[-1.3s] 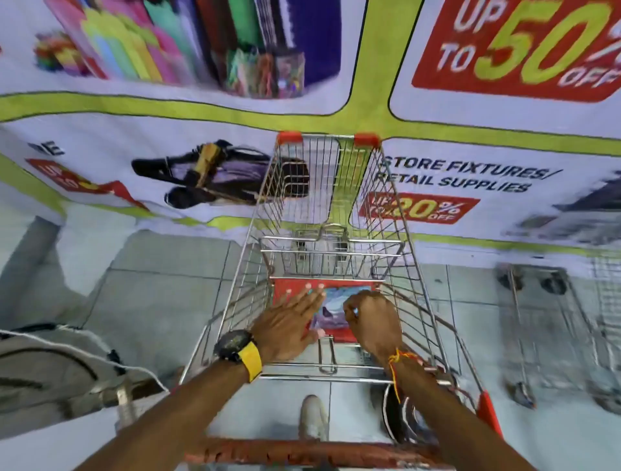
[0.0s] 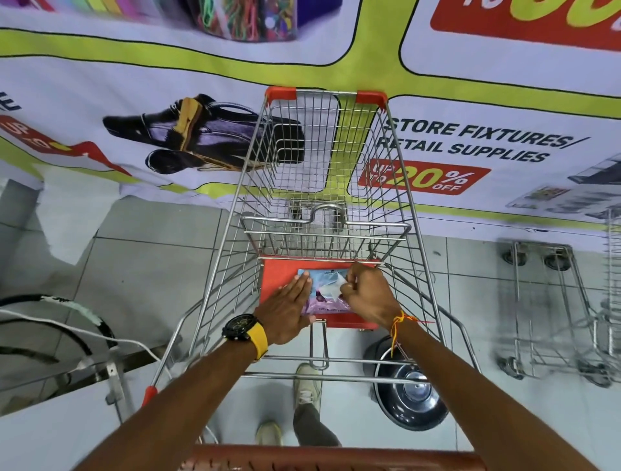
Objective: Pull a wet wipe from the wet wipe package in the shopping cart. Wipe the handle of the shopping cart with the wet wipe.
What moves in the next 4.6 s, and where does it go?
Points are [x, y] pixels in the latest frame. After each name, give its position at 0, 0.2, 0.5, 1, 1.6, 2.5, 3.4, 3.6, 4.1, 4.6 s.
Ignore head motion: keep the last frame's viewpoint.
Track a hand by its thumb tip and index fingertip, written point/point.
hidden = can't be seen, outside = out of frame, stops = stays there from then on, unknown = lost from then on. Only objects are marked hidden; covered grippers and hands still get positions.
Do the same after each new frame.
white wet wipe: [332, 288] [332, 288] [336, 289] [375, 285] [361, 347] [276, 464] outside outside outside [258, 455]
left hand: [317, 315]/[309, 277] [320, 318]/[319, 279] [316, 320]/[323, 286] [316, 320]/[324, 286] [355, 355]/[359, 330] [299, 461]/[286, 433] outside/[236, 469] outside [185, 413]/[198, 401] [161, 403]/[187, 369]
right hand: [349, 289]/[350, 289] [337, 283]/[346, 283] [343, 280]/[348, 285] [387, 269]/[380, 272] [382, 316]/[386, 340] outside [366, 461]/outside outside outside/[231, 455] [199, 456]/[189, 438]

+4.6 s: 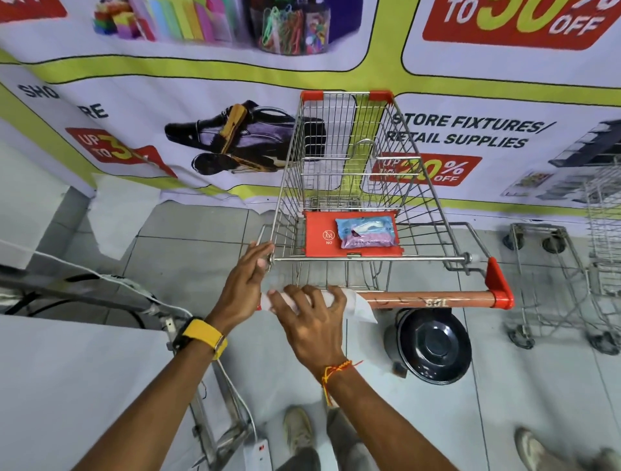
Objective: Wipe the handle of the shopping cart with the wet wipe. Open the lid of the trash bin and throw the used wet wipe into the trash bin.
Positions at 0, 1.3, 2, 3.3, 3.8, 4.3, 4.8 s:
white wet wipe: [327, 301] [332, 302] [508, 280] [619, 399] [613, 394] [546, 372] hidden
left hand: [261, 259]/[272, 247] [263, 260]/[264, 238] [271, 260]/[277, 236] [528, 296]/[522, 282] [524, 292]/[521, 281] [522, 292]/[520, 283] [544, 297]/[540, 269]
right hand: [285, 304]/[279, 288] [281, 304]/[277, 289] [527, 285]/[513, 277] [617, 400]/[609, 396] [613, 401]/[606, 394] [562, 392]/[551, 369] [571, 379]/[561, 356]

